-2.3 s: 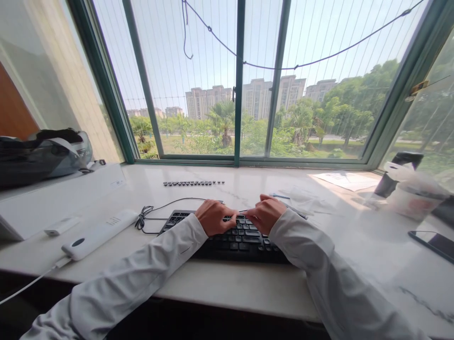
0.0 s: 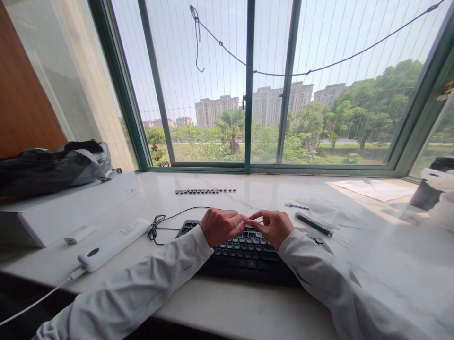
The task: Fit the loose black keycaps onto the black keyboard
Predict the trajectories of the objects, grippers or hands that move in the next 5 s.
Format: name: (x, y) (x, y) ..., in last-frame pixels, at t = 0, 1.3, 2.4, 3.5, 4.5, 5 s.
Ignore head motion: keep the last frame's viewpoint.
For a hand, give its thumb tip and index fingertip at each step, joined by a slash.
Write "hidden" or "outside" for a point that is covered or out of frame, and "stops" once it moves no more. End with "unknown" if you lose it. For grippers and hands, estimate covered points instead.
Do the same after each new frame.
small black keycap: (245, 222) (249, 231) (252, 233) (251, 235) hidden hidden
left hand: (244, 222)/(245, 221) (250, 233)/(248, 232) (242, 234)/(254, 234) unknown
right hand: (246, 220)/(250, 221) (251, 235)/(249, 230) (253, 233)/(255, 232) (253, 235)/(254, 232) (256, 237)/(263, 244) (256, 240)/(264, 245)

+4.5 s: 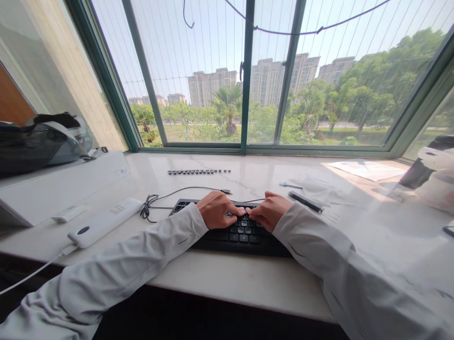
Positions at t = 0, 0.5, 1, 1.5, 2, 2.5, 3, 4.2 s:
left hand: (236, 214)/(245, 215) (240, 214)/(243, 218) (228, 197)/(237, 194) (208, 183)/(210, 182) (197, 179)/(197, 178) (212, 175)/(211, 172) (215, 174)/(211, 173) (242, 193)/(238, 193)
right hand: (250, 214)/(256, 221) (249, 216)/(257, 222) (258, 197)/(255, 196) (248, 210)/(248, 211) (252, 196)/(251, 196) (264, 187)/(265, 192) (260, 191)/(262, 197) (246, 194)/(246, 190)

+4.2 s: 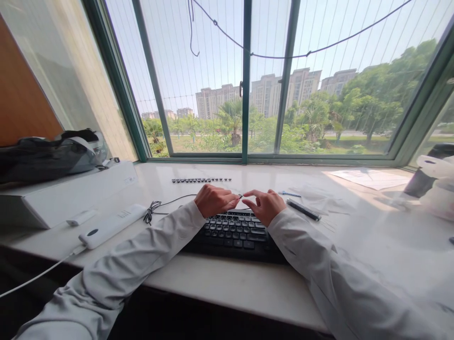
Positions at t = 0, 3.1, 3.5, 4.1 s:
right hand: (242, 201)/(242, 197) (242, 224)/(241, 225) (241, 217)/(233, 214) (242, 213)/(235, 214)

